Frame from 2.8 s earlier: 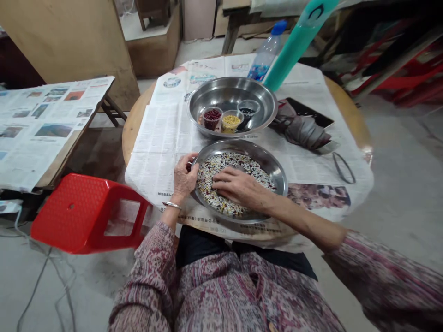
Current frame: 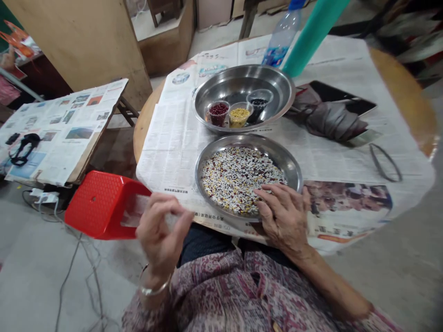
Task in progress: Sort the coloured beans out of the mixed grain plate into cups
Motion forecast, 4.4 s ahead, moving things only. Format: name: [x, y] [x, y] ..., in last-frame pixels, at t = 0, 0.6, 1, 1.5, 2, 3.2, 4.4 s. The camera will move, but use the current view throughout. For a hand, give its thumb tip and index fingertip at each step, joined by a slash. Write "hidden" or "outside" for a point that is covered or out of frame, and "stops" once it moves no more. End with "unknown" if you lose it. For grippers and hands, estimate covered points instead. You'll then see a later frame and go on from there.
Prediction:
left hand: [156, 210]/[169, 223] [191, 190]/[193, 192] [182, 176]/[185, 181] [186, 190]/[188, 189] [190, 191]/[192, 193] [217, 164]/[216, 163] [203, 157]/[207, 148]
right hand: [258, 203]/[252, 192] [259, 203]/[253, 192] [259, 202]/[253, 191] [259, 202]/[253, 191] [259, 202]/[254, 192] [259, 200]/[254, 192] [218, 190]/[220, 190]

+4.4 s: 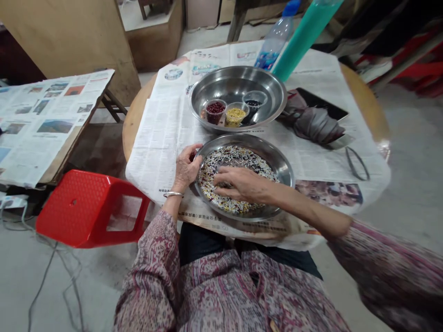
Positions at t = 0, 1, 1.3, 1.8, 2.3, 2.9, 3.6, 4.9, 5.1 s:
right hand: [215, 190]/[217, 190] [211, 175]/[208, 168] [228, 192]/[223, 198] [233, 165]/[233, 161] [219, 188]/[212, 190] [238, 156]/[233, 153] [234, 206]/[228, 213] [233, 180]/[227, 183] [234, 163]/[235, 157]

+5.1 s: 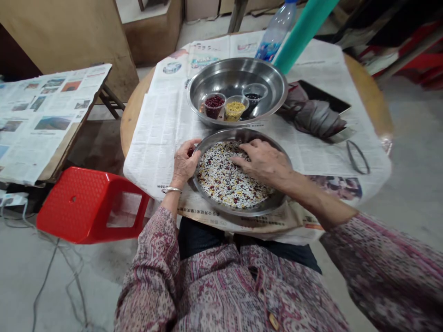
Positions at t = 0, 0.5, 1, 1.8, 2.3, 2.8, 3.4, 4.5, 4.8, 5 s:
right hand: [232, 158]/[234, 152] [215, 193]/[207, 196] [240, 164]/[241, 155] [234, 158]/[229, 155] [226, 193]/[220, 197] [236, 160]/[236, 152] [213, 189]/[205, 191] [252, 200]/[250, 208] [239, 175]/[227, 175] [221, 163]/[219, 153]

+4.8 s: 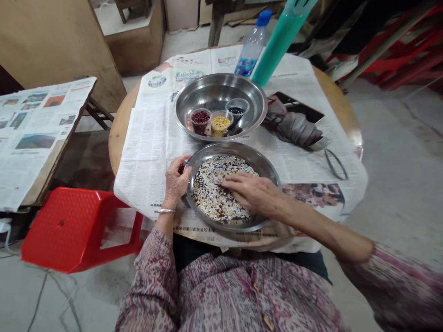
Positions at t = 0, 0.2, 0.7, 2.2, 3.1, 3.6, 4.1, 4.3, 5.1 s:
right hand: [231, 189]/[220, 189] [213, 178]/[210, 167] [232, 202]/[229, 208] [227, 173]/[219, 172] [238, 175]/[232, 173] [215, 191]/[209, 190] [216, 173]/[213, 167] [225, 189]/[221, 186] [228, 210]/[222, 194]

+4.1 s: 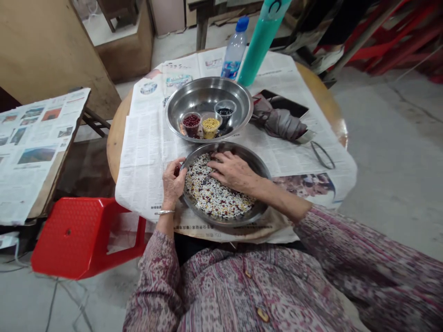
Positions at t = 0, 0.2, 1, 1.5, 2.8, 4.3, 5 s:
left hand: [184, 169]/[185, 160] [184, 170]/[186, 160] [185, 170]/[186, 161] [184, 170]/[186, 161] [238, 185]/[241, 185] [205, 192]/[212, 194] [221, 196]/[227, 200]
right hand: [211, 173]/[208, 167] [220, 188]/[217, 185] [225, 207]/[218, 193] [229, 173]/[215, 173] [254, 188]/[247, 175] stops

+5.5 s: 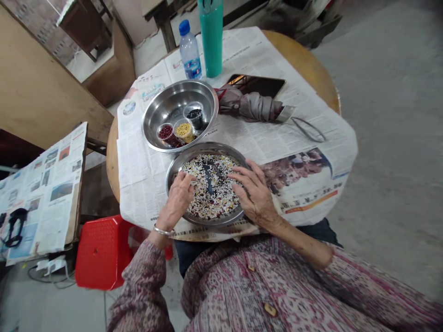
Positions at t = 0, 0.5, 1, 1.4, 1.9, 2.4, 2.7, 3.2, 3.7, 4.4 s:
left hand: [190, 185]/[197, 182] [228, 191]/[234, 183] [193, 193]/[195, 190] [213, 192]/[222, 185] [205, 173]/[221, 171] [220, 185]/[225, 179] [230, 186]/[232, 190] [202, 193]/[199, 206] [193, 194]/[199, 203] [189, 200]/[197, 206]
right hand: [234, 185]/[226, 177] [238, 185]/[229, 174] [237, 185]/[228, 174] [235, 186]/[225, 180] [230, 196]/[221, 193] [218, 217]/[211, 205] [218, 216]/[212, 207] [220, 206]/[231, 215] [225, 206]/[233, 218] [224, 203]/[219, 211]

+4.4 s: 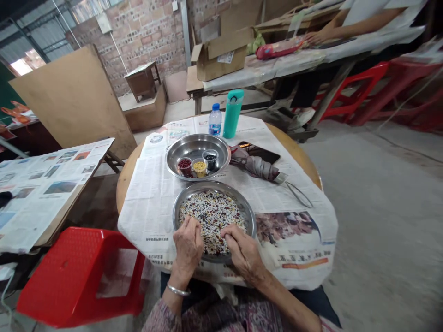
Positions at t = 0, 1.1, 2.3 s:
left hand: [194, 225]/[200, 233] [176, 222]/[176, 218] [177, 222]/[179, 219]
right hand: [229, 234]/[222, 240] [211, 229]/[203, 235] [212, 201]/[205, 202]

